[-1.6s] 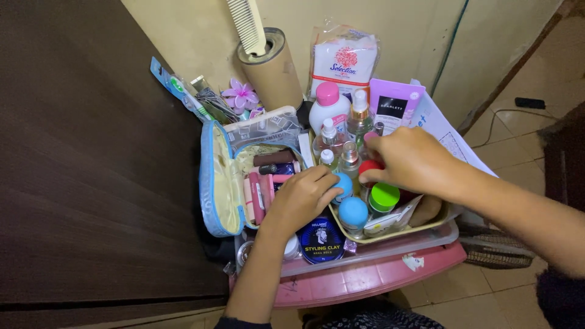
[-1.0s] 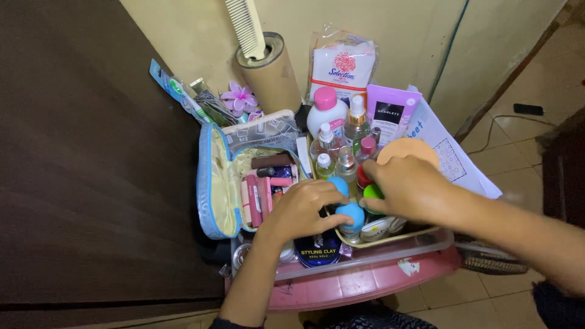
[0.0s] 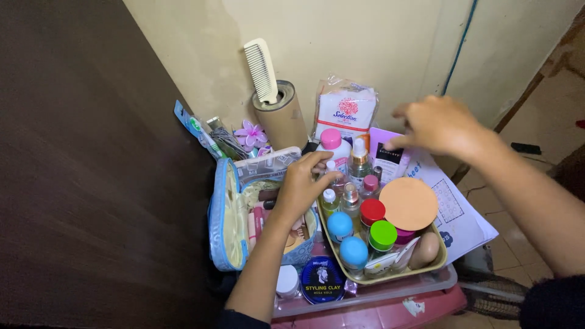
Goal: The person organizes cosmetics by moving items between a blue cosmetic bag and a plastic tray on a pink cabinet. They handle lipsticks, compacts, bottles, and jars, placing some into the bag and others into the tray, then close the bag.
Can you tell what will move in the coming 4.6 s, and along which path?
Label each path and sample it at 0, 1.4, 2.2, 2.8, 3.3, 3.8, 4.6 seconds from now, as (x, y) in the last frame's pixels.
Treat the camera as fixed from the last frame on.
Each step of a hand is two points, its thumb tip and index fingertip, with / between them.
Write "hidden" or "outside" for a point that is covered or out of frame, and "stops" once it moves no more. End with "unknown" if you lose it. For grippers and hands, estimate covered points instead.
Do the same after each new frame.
round peach makeup sponge: (409, 203) (407, 206) (257, 207) (268, 195) (259, 202) stops
blue cosmetic bag: (261, 218) (261, 218) (269, 221) (273, 217) (274, 218) (264, 216) (267, 220)
left hand: (340, 177)/(333, 157) (330, 167)/(325, 162) (280, 249)/(260, 224) (282, 237)/(266, 209) (293, 266)/(294, 254) (278, 264)/(277, 260) (266, 236)/(247, 210)
right hand: (387, 147)/(397, 122) (408, 195)/(415, 182) (274, 197)/(269, 178) (262, 211)/(260, 202) (362, 204)/(360, 199) (292, 248)/(291, 226) (302, 219)/(306, 187)

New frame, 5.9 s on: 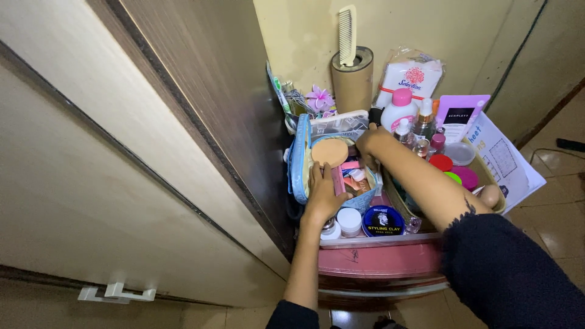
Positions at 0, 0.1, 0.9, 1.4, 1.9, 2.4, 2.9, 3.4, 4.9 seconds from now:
small red and white box: hidden hidden (348, 176) (352, 189) (355, 187) (353, 181) stops
clear pink lip gloss tube: (413, 224) (413, 224) (413, 224) (413, 224) (413, 224) (413, 224) (413, 224) hidden (383, 197)
left hand: (351, 196)/(327, 164) (352, 197)/(327, 164) (336, 198)/(333, 183) (345, 199)/(350, 181) (345, 198)/(350, 168) (325, 201)/(308, 169) (336, 193)/(330, 169) (367, 223)/(371, 205) (381, 248)/(378, 240)
right hand: (368, 163)/(369, 154) (369, 160)/(368, 146) (356, 198)/(356, 165) (367, 202)/(362, 197) (369, 197)/(366, 201) (405, 142)/(386, 140) (433, 192)/(417, 183) (419, 228)/(410, 225) (397, 198)/(387, 194)

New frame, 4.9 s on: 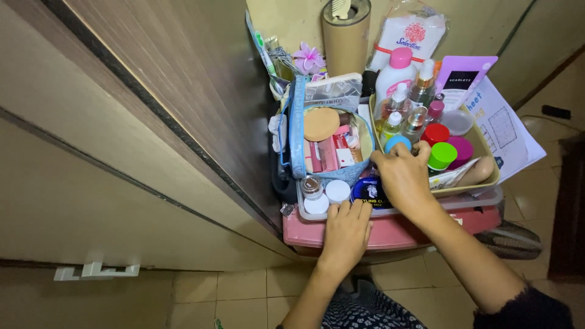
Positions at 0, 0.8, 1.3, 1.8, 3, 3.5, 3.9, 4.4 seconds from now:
white jar with yellow label: (316, 204) (316, 204) (316, 204) (316, 204) (318, 198) (329, 194) (386, 185) (406, 214)
small glass jar with silver lid: (312, 186) (316, 190) (366, 194) (343, 187) hidden hidden (367, 189) (369, 181)
left hand: (370, 221)/(367, 213) (301, 218)/(300, 207) (321, 180)/(313, 158) (301, 182)/(298, 157) (299, 210)/(298, 156) (299, 200)/(305, 160) (348, 191)/(346, 191) (372, 194)/(365, 169)
right hand: (389, 169)/(379, 165) (317, 206)/(314, 184) (362, 207)/(359, 182) (342, 203)/(342, 183) (329, 209)/(309, 186) (333, 214)/(320, 183) (389, 204)/(380, 170) (405, 228)/(410, 192)

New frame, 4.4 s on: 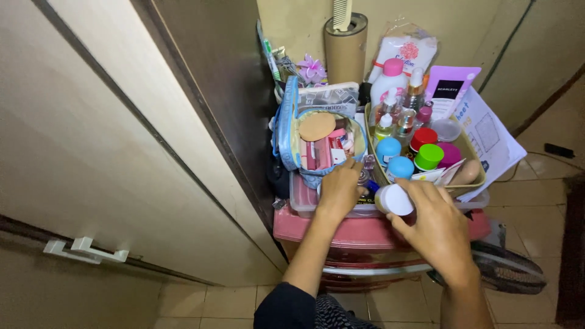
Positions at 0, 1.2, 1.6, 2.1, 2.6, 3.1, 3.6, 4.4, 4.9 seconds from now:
white jar with yellow label: (394, 200) (387, 199) (385, 202) (378, 205) (383, 198) (360, 184) (361, 185) (368, 177) hidden
small glass jar with silver lid: (362, 176) hidden hidden hidden (312, 193) stops
left hand: (366, 192)/(360, 168) (307, 193)/(305, 184) (315, 195)/(306, 180) (314, 183)/(320, 177) (311, 156)/(279, 139) (312, 186)/(316, 181) (308, 184)/(313, 175) (308, 183)/(314, 176) (307, 188)/(311, 191)
right hand: (393, 218)/(398, 182) (386, 221)/(401, 183) (385, 224)/(399, 187) (378, 226)/(392, 188) (381, 216)/(393, 181) (371, 195)/(361, 171) (370, 181)/(361, 171) (331, 194)/(331, 193) (339, 184)/(338, 189)

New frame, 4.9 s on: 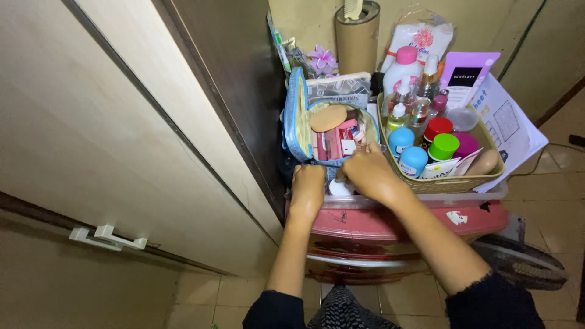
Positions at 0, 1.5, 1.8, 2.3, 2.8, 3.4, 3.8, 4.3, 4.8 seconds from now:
round peach makeup sponge: (328, 118) (328, 118) (328, 118) (328, 118) (327, 109) (364, 125) (373, 168) (376, 169) (376, 174)
white jar with yellow label: hidden (362, 168) (340, 178) (344, 170) stops
left hand: (316, 179)/(321, 182) (319, 186)/(326, 172) (320, 187)/(330, 169) (314, 186)/(336, 168) (311, 186)/(323, 161) (310, 183)/(321, 167) (351, 193)/(364, 184) (350, 185)/(359, 165) (350, 181)/(358, 170)
right hand: (348, 174)/(347, 179) (365, 183)/(360, 157) (344, 192)/(339, 166) (381, 196)/(377, 183) (341, 131)/(337, 131) (399, 152)/(384, 138) (395, 204)/(383, 188) (384, 206)/(375, 189) (377, 205)/(368, 187)

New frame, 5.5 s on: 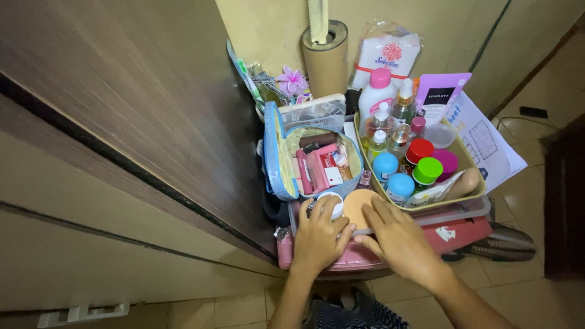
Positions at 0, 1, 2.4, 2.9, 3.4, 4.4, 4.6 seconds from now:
clear pink lip gloss tube: (365, 178) (371, 168) hidden (305, 138) (311, 171) stops
left hand: (353, 225)/(345, 224) (354, 219)/(338, 193) (354, 217)/(339, 191) (353, 217)/(339, 192) (353, 217)/(339, 191) (350, 213)/(334, 186) (349, 212)/(334, 187)
right hand: (355, 240)/(365, 208) (368, 173)/(386, 156) (314, 144)/(316, 144) (302, 139)/(323, 139) (330, 155)/(332, 141) (330, 166)/(323, 156) (336, 175)/(324, 159)

